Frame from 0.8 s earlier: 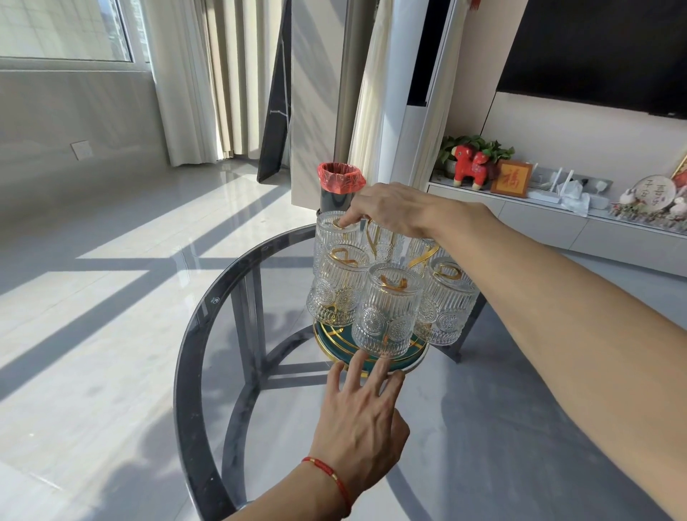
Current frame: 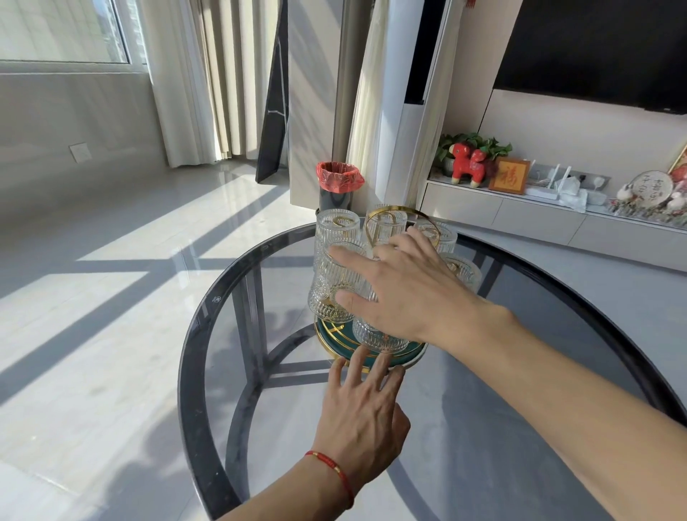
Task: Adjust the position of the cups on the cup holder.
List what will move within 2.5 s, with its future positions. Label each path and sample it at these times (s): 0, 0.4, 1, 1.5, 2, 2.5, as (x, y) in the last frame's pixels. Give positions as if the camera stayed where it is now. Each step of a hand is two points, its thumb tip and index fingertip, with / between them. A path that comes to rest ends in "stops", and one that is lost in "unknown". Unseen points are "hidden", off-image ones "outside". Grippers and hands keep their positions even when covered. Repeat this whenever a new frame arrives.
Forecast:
right hand: (338, 285)/(331, 238) (325, 292)/(315, 239) (326, 303)/(324, 246) (393, 278)/(390, 239) (403, 323)/(387, 271) (413, 325)/(388, 289)

